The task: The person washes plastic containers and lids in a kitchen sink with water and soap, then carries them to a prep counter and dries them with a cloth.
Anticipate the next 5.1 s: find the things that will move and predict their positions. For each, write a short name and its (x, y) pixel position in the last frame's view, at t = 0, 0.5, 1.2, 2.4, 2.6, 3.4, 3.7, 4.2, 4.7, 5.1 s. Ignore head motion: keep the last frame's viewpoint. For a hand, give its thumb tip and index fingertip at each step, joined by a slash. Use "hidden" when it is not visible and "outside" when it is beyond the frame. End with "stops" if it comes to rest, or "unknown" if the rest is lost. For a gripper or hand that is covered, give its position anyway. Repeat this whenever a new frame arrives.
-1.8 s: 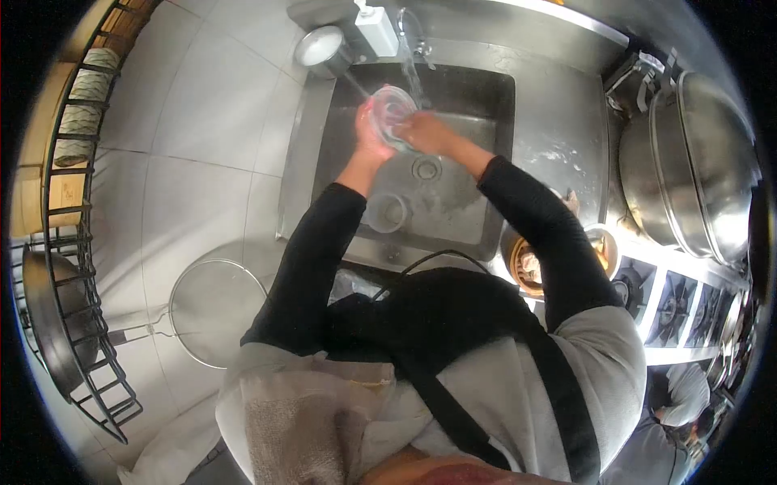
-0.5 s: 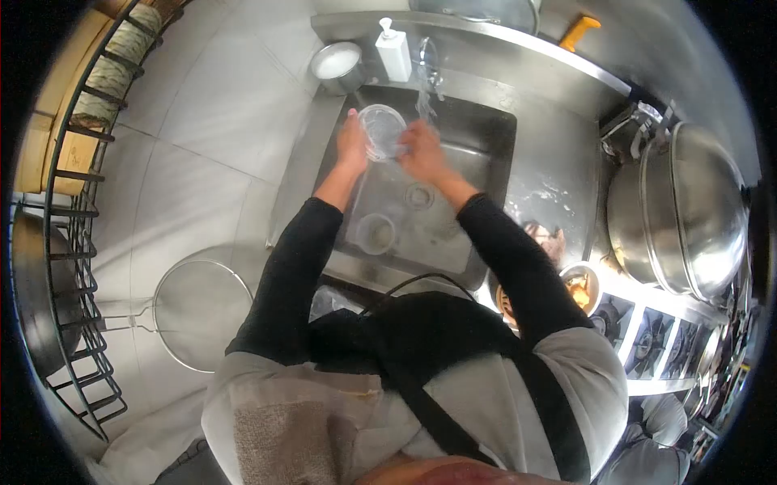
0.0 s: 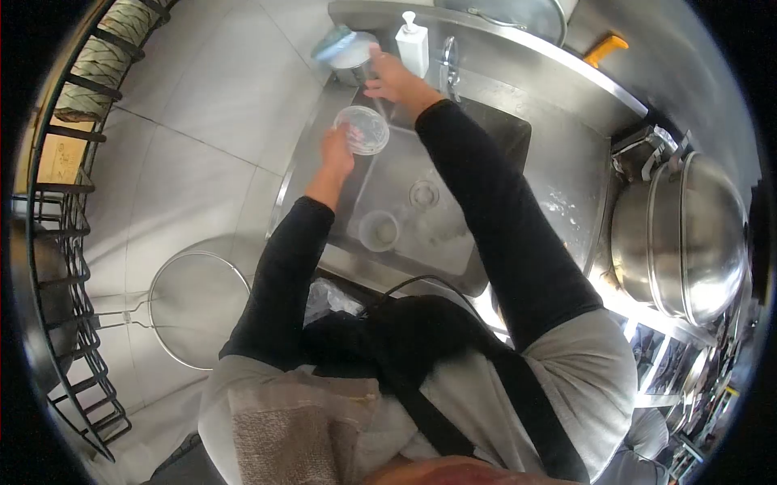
clear round plastic lid: (362, 130) (448, 115) hidden (332, 155) (342, 134) (375, 108) (356, 166) (377, 183) (362, 177) (384, 183)
tall clear plastic container with label: (379, 230) (379, 230) (379, 230) (404, 129) (398, 114) (429, 146) (394, 113) (398, 139) (381, 130) (409, 126)
blue-green sponge: (334, 46) (351, 54) (351, 54) (351, 54) (351, 54) (351, 54) (351, 54) (347, 54) (359, 51) (401, 123)
curved chrome faucet spout: (450, 53) (450, 53) (446, 51) (435, 34) stops
left hand: (346, 123)/(349, 121) (453, 100)/(445, 98) (447, 68)/(432, 46) (320, 150)/(321, 137) (328, 125)/(330, 111) (388, 86)/(386, 86) (366, 116)/(369, 126) (380, 146)/(373, 140) (364, 136)/(358, 121) (394, 142)/(385, 118)
right hand: (367, 61)/(365, 64) (454, 96)/(458, 90) (418, 95)/(410, 82) (396, 129)/(403, 124) (396, 117)/(401, 114) (444, 145)/(439, 149) (385, 124)/(391, 123) (349, 61)/(353, 56) (361, 59)/(363, 56) (401, 136)/(397, 131)

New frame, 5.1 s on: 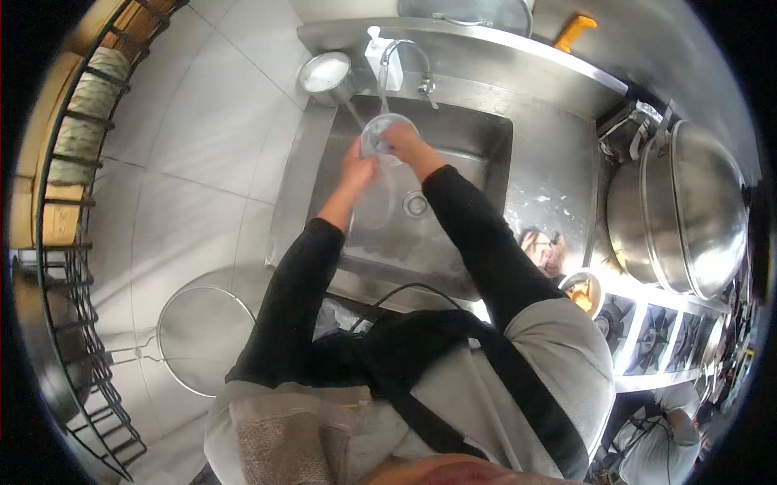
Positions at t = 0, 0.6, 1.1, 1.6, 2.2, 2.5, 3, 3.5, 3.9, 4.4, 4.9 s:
clear round plastic lid: (371, 200) (370, 200) (354, 202) (351, 199) (350, 206) (359, 197) (334, 210) (353, 204) (370, 160) (373, 159) (360, 184)
tall clear plastic container with label: (388, 141) (406, 150) (388, 167) (376, 149) (372, 158) (384, 151) (381, 152) (357, 162) (388, 130) (398, 134) (358, 140)
blue-green sponge: (382, 138) (386, 135) (389, 131) (407, 133) (395, 135) (421, 145) (428, 138) (322, 74) stops
left hand: (376, 159)/(365, 135) (384, 148)/(384, 127) (366, 159)/(369, 143) (359, 151)/(356, 131) (359, 166)/(351, 148) (363, 149)/(362, 138) (347, 177)/(354, 180) (343, 172)/(341, 166) (377, 120)/(376, 114) (381, 120)/(381, 116) (347, 148)/(341, 142)
right hand: (383, 151)/(379, 146) (380, 153)/(380, 144) (404, 143)/(395, 135) (397, 141)/(401, 127) (390, 143)/(393, 130) (402, 149)/(419, 147) (432, 137)/(415, 138) (344, 73)/(345, 83) (398, 58)/(397, 50) (452, 95)/(437, 96) (401, 93)/(393, 90)

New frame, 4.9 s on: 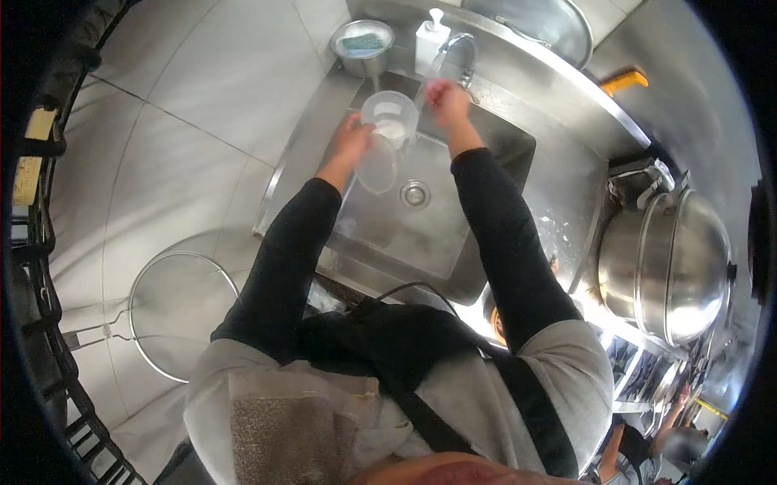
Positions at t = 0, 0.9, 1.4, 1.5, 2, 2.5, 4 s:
clear round plastic lid: (376, 166) (432, 130) (402, 168) (387, 165) (392, 154) (368, 154) (438, 98)
tall clear plastic container with label: (388, 120) (527, 122) (473, 126) (428, 121) (412, 121) (409, 113) (418, 141)
left hand: (372, 126)/(365, 116) (453, 92)/(432, 112) (440, 134)/(436, 126) (403, 113)/(406, 119) (412, 111)/(406, 119) (400, 139)/(401, 137) (415, 126)/(415, 123)
right hand: (444, 84)/(436, 78) (504, 106)/(515, 82) (441, 112)/(439, 88) (417, 90)/(416, 74) (406, 82)/(397, 83) (404, 94)/(401, 96) (442, 85)/(447, 80)

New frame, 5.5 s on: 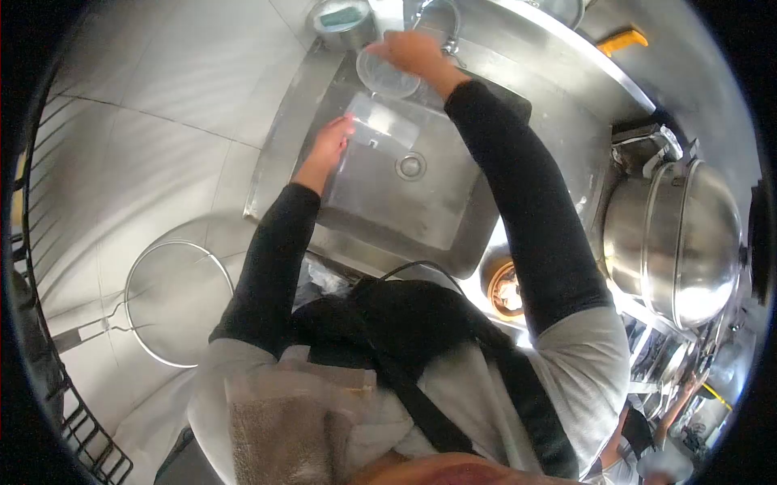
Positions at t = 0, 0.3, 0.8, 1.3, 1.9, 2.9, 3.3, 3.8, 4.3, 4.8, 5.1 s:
clear round plastic lid: (388, 69) (453, 89) (501, 116) (411, 67) (428, 102) (491, 103) (501, 98) (529, 55) (501, 137) (598, 368) (498, 401)
tall clear plastic container with label: (382, 125) (390, 111) (383, 101) (326, 110) (320, 131) (402, 145) (447, 141) (473, 114) (361, 176) (440, 123) (627, 244)
left hand: (347, 116)/(351, 117) (415, 80)/(400, 79) (348, 85)/(352, 101) (326, 138)/(326, 139) (321, 152)/(324, 153) (364, 141)/(371, 146) (421, 175)/(417, 164) (493, 111)/(433, 52) (349, 196)/(375, 140) (461, 167)/(449, 111) (547, 322)/(569, 271)
right hand: (377, 50)/(391, 44) (459, 62)/(468, 71) (516, 93)/(508, 92) (411, 55)/(411, 50) (411, 83)/(420, 66) (499, 99)/(505, 95) (525, 102)/(512, 105) (533, 70)/(526, 71) (509, 144)/(518, 137) (604, 387)/(602, 378) (502, 413)/(499, 413)

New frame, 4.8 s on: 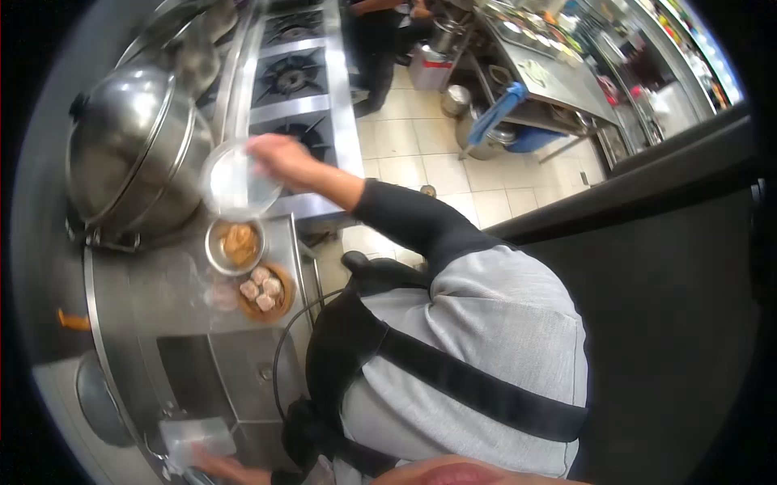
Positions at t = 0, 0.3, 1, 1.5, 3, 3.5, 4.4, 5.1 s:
clear round plastic lid: (240, 179) (413, 165) (484, 155) (512, 194) hidden hidden hidden hidden
tall clear plastic container with label: (198, 441) (128, 389) (418, 7) (538, 27) (650, 143) (648, 127) (656, 124) (667, 128)
light green cloth: hidden hidden hidden (657, 227) (657, 227) (658, 218) (665, 136) (664, 125)
left hand: (207, 419)/(191, 433) (227, 314)/(189, 321) (425, 16)/outside (536, 23)/(532, 17) (646, 140)/(649, 138) (650, 129)/(645, 118) (653, 125)/(655, 116) (666, 118)/(661, 112)
right hand: (254, 146)/(250, 155) (424, 150)/(427, 152) (491, 155)/(491, 155) (518, 198)/(516, 202) (655, 193)/(654, 194) (655, 216)/(654, 220) (667, 135)/(664, 133) (660, 123)/(667, 122)

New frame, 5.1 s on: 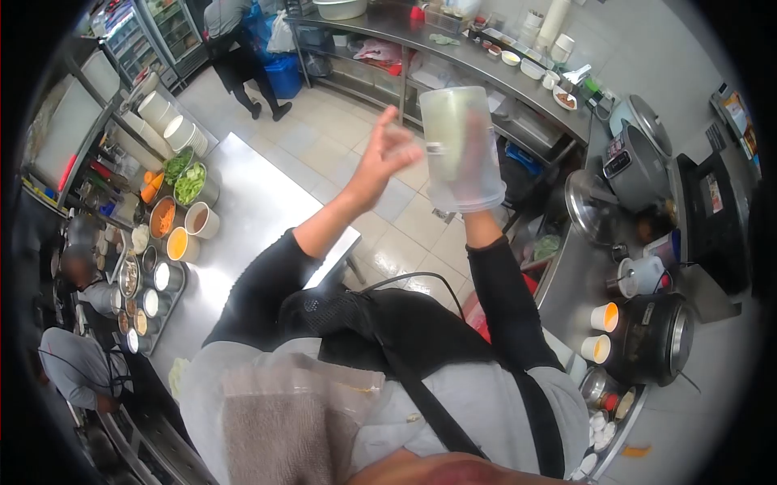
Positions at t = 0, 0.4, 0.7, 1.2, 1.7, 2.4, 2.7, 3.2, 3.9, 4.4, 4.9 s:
tall clear plastic container with label: (461, 149) (437, 126) (440, 136) (443, 162) (429, 168) (428, 171) (436, 172) (429, 191) (435, 196) (439, 177) (392, 145)
light green cloth: (452, 131) (424, 121) (432, 111) (431, 143) (423, 138) (424, 153) (428, 141) (423, 177) (433, 173) (428, 176) (441, 237)
left hand: (416, 151)/(404, 114) (377, 106)/(397, 107) (385, 115)/(416, 115) (386, 119)/(411, 126) (398, 145)/(425, 153) (391, 144)/(427, 153) (392, 138)/(438, 147) (401, 173)/(429, 178) (392, 165)/(430, 170) (411, 150)/(438, 158) (387, 138)/(400, 138)
right hand: (431, 151)/(454, 114) (428, 128)/(417, 109) (447, 128)/(430, 111) (454, 146)/(436, 128) (441, 166)/(423, 149) (436, 163)/(423, 146) (429, 166)/(430, 144) (444, 174)/(425, 158) (410, 202)/(412, 176) (432, 171)/(429, 153) (451, 224)/(438, 211)

